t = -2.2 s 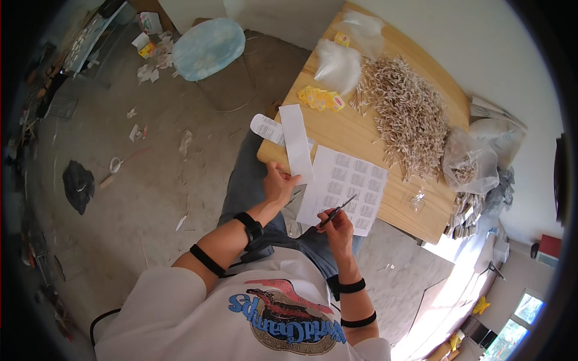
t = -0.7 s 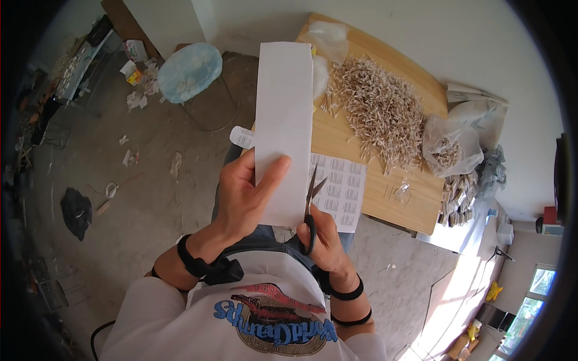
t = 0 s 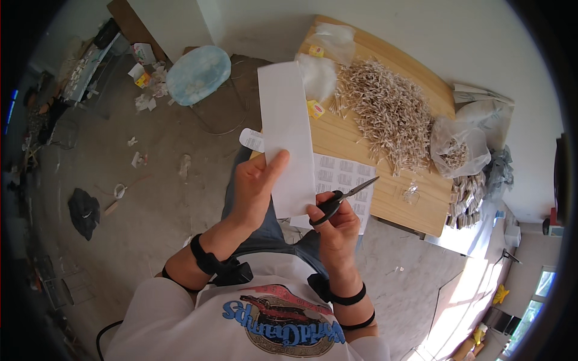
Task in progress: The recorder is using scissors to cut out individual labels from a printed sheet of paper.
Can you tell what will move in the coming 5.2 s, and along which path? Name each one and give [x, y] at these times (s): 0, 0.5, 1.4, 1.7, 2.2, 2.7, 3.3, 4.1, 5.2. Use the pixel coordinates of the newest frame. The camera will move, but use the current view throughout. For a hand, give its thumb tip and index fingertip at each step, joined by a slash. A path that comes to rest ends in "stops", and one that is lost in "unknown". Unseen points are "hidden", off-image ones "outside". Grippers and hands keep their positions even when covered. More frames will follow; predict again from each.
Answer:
white paper strip: [288, 141] [282, 151] [297, 159] [293, 163] [297, 163] stops
black-handled scissors: [340, 199] [334, 196] [321, 220] [320, 224] [325, 225] [323, 226] [323, 229] [320, 232] [319, 232]
left hand: [282, 153]/[292, 158] [281, 159]/[288, 167] [298, 170]/[298, 178] [293, 161]/[297, 173] [299, 170]/[297, 180] [301, 175]/[301, 183] [303, 179]/[299, 188] stops
right hand: [310, 210]/[317, 198] [323, 208]/[316, 200] [309, 230]/[309, 226] [311, 239]/[296, 224] [323, 242]/[297, 224] [317, 244]/[298, 219] [314, 246]/[298, 233] [310, 249]/[293, 243] [309, 248]/[290, 248]

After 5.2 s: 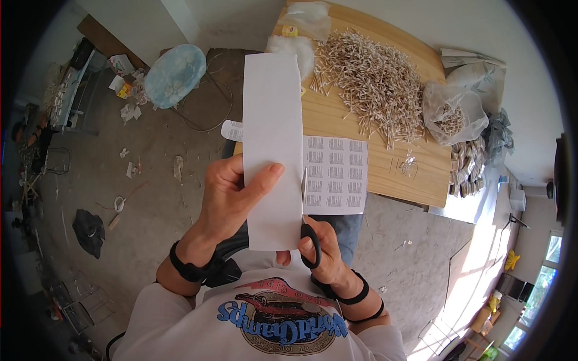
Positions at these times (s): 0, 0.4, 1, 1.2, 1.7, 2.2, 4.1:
white paper strip: [273, 152] [272, 151] [286, 166] [285, 168] [284, 168] [283, 167] [278, 180]
black-handled scissors: [305, 220] [303, 219] [318, 224] [318, 224] [317, 225] [312, 224] [306, 226]
left hand: [277, 168]/[280, 175] [275, 168]/[278, 175] [290, 191]/[290, 193] [290, 193]/[291, 196] [289, 192]/[289, 197] [285, 191]/[288, 193] [272, 179]/[273, 194]
right hand: [296, 239]/[279, 240] [296, 240]/[279, 242] [315, 244]/[281, 206] [316, 247]/[282, 210] [316, 250]/[281, 219] [311, 247]/[281, 229] [300, 251]/[279, 240]

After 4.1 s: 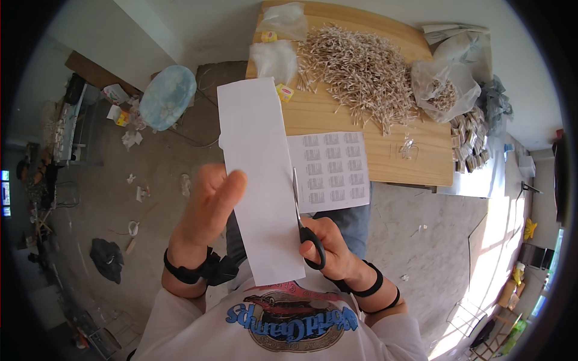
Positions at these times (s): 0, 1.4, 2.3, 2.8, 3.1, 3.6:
white paper strip: [265, 180] [271, 196] [270, 197] [269, 196] [275, 206] [275, 202]
left hand: [258, 180]/[262, 195] [273, 195]/[279, 203] [277, 199]/[284, 205] [275, 198]/[282, 204] [283, 207]/[287, 212] [282, 204]/[287, 208]
right hand: [296, 246]/[279, 239] [304, 255]/[273, 233] [307, 254]/[276, 236] [303, 252]/[280, 239] [304, 250]/[284, 236] [299, 244]/[289, 239]

